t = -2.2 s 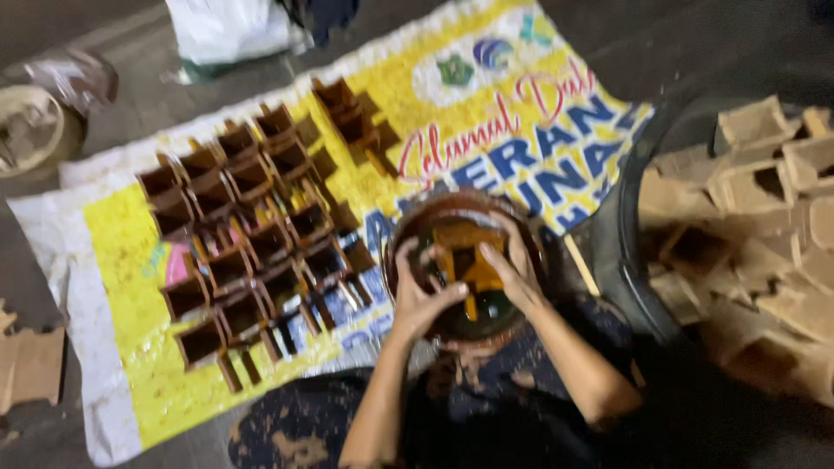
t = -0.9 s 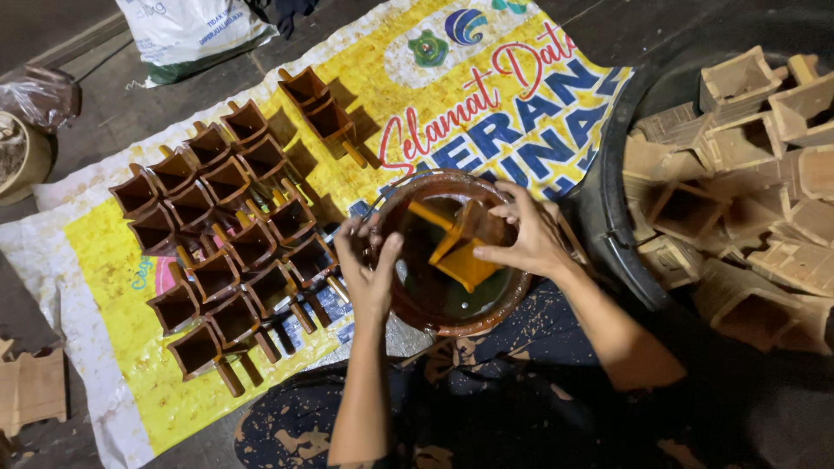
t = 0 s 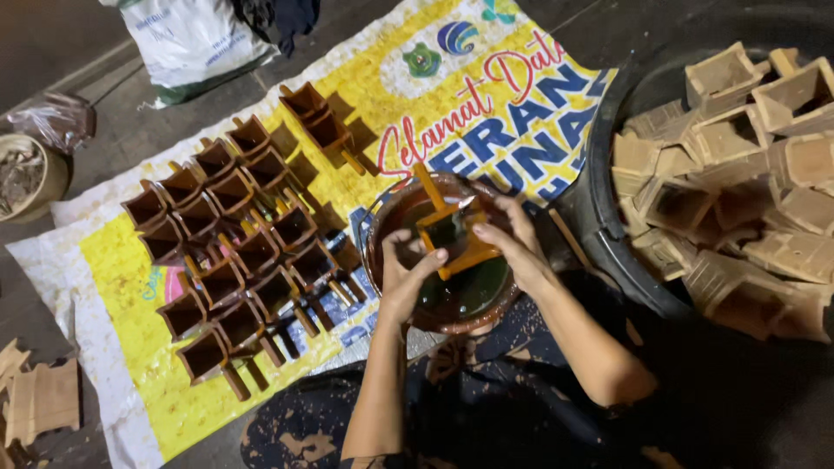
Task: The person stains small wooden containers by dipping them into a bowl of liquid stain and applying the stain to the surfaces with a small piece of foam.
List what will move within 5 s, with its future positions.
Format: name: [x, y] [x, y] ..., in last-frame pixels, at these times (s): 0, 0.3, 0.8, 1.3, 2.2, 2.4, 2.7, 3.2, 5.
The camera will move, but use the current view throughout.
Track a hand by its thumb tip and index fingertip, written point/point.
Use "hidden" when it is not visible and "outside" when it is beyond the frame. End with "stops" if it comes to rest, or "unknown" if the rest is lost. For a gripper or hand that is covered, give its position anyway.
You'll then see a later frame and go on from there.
small wooden container with handle: [456, 236] [447, 236] [454, 256] [461, 210] [343, 75] [340, 76] [334, 77] stops
left hand: [446, 254]/[409, 235] [440, 258]/[405, 244] [444, 280]/[405, 248] [408, 256]/[373, 245] [391, 251]/[361, 247] [400, 259]/[365, 250] [400, 260]/[369, 250] [392, 255]/[362, 253] unknown
right hand: [477, 227]/[492, 201] [473, 231]/[485, 211] [475, 255]/[480, 217] [487, 197]/[497, 185] [358, 68]/[375, 71] [354, 70]/[371, 73] [349, 71]/[367, 75] [344, 62]/[366, 73] outside

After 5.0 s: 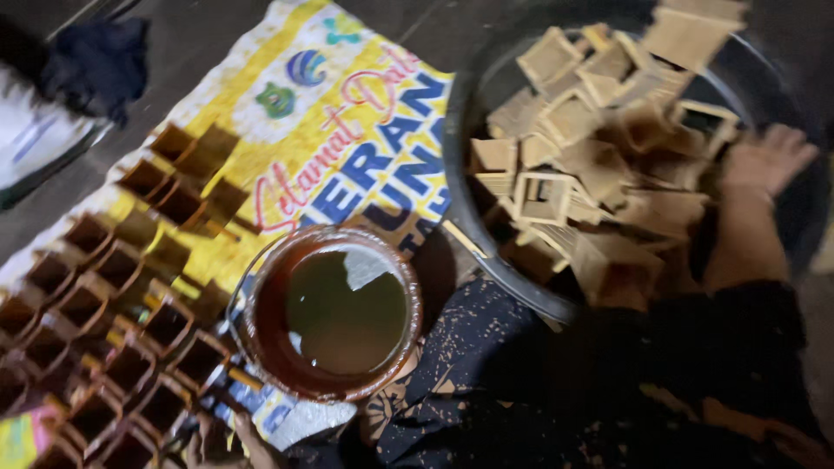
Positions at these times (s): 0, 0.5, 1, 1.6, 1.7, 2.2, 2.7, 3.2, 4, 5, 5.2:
small wooden container with handle: hidden hidden hidden [355, 260] [341, 268] [349, 283] [352, 282] [332, 281] [307, 275] [336, 281] [334, 282]

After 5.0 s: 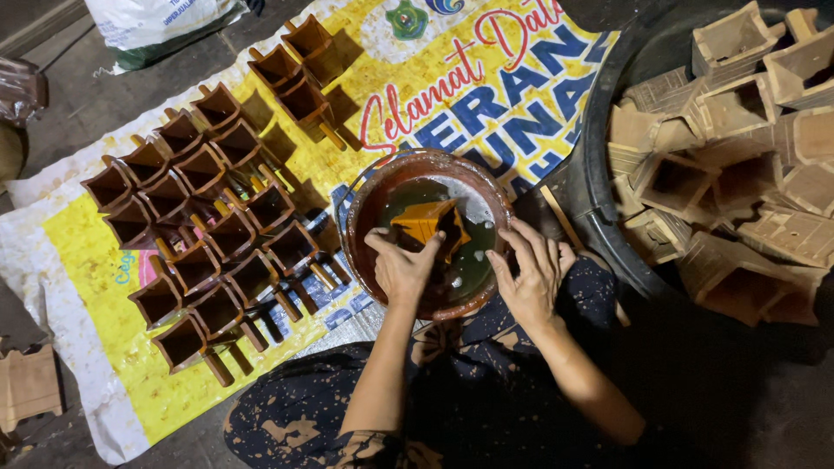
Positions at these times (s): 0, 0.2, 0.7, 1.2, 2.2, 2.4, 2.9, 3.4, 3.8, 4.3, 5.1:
small wooden container with handle: [431, 228] [430, 229] [423, 226] [417, 223] [419, 227] [421, 231] [423, 234] [425, 234] [418, 233] [427, 236] [416, 235]
left hand: [442, 236]/[389, 234] [443, 236]/[390, 233] [420, 240]/[365, 232] [416, 240]/[361, 225] [412, 247]/[373, 225] [421, 261]/[379, 231] [426, 256]/[381, 223] [423, 246]/[385, 222] [421, 246]/[381, 221] [431, 265]/[382, 221] [423, 245]/[387, 220]
right hand: [484, 252]/[500, 234] [484, 246]/[495, 229] [461, 211]/[460, 179] [453, 207]/[433, 173] [450, 213]/[451, 179] [454, 225]/[456, 182] [463, 231]/[462, 187] [457, 222]/[458, 189] [450, 222]/[454, 188] [465, 242]/[479, 190] [448, 210]/[460, 176]

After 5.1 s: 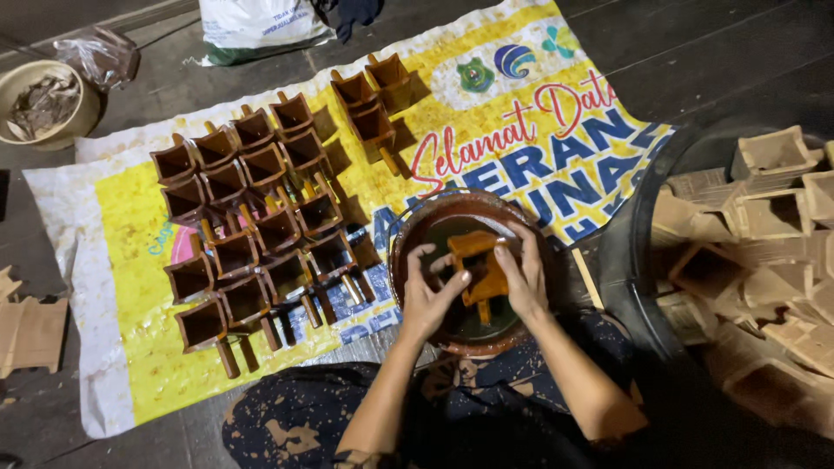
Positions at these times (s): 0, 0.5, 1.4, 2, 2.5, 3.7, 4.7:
small wooden container with handle: [478, 266] [479, 261] [457, 115] [410, 107] stops
left hand: [470, 277]/[436, 248] [468, 287]/[429, 248] [406, 264]/[365, 247] [411, 271]/[378, 260] [413, 273]/[380, 265] [398, 262]/[370, 254] [393, 264]/[367, 260]
right hand: [499, 249]/[513, 221] [504, 261]/[518, 222] [471, 88]/[474, 93] [412, 88]/[426, 98] [403, 85]/[424, 94] [819, 272]/[832, 271] [806, 244]/[823, 252]

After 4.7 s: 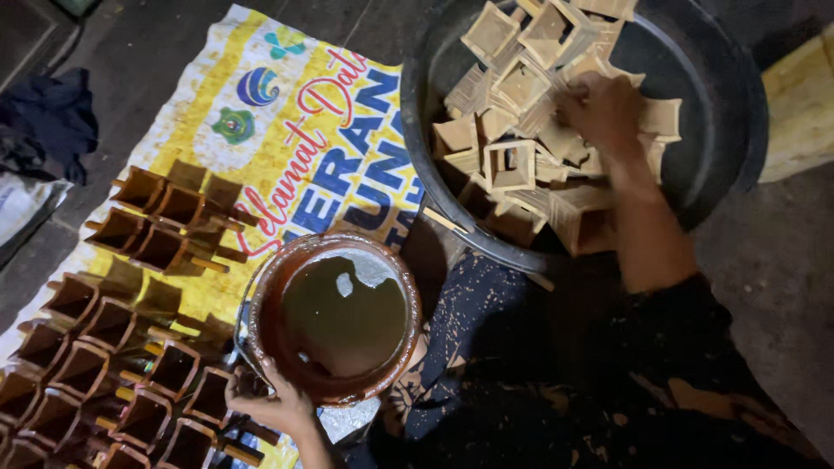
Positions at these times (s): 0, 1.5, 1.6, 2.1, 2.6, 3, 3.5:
small wooden container with handle: hidden [344, 334] [344, 335] [332, 315] [337, 313] [339, 305] [327, 290]
left hand: [263, 362]/[236, 379] [327, 391]/[307, 381] [319, 386]/[305, 381] [313, 354]/[308, 343] [324, 335]/[326, 323] [334, 322]/[334, 312] [323, 332]/[313, 335]
right hand: [556, 93]/[572, 89] [356, 307]/[341, 304] [340, 308]/[327, 299] [380, 284]/[366, 266] [388, 287]/[377, 269] [390, 286]/[381, 269] [377, 292]/[375, 276]

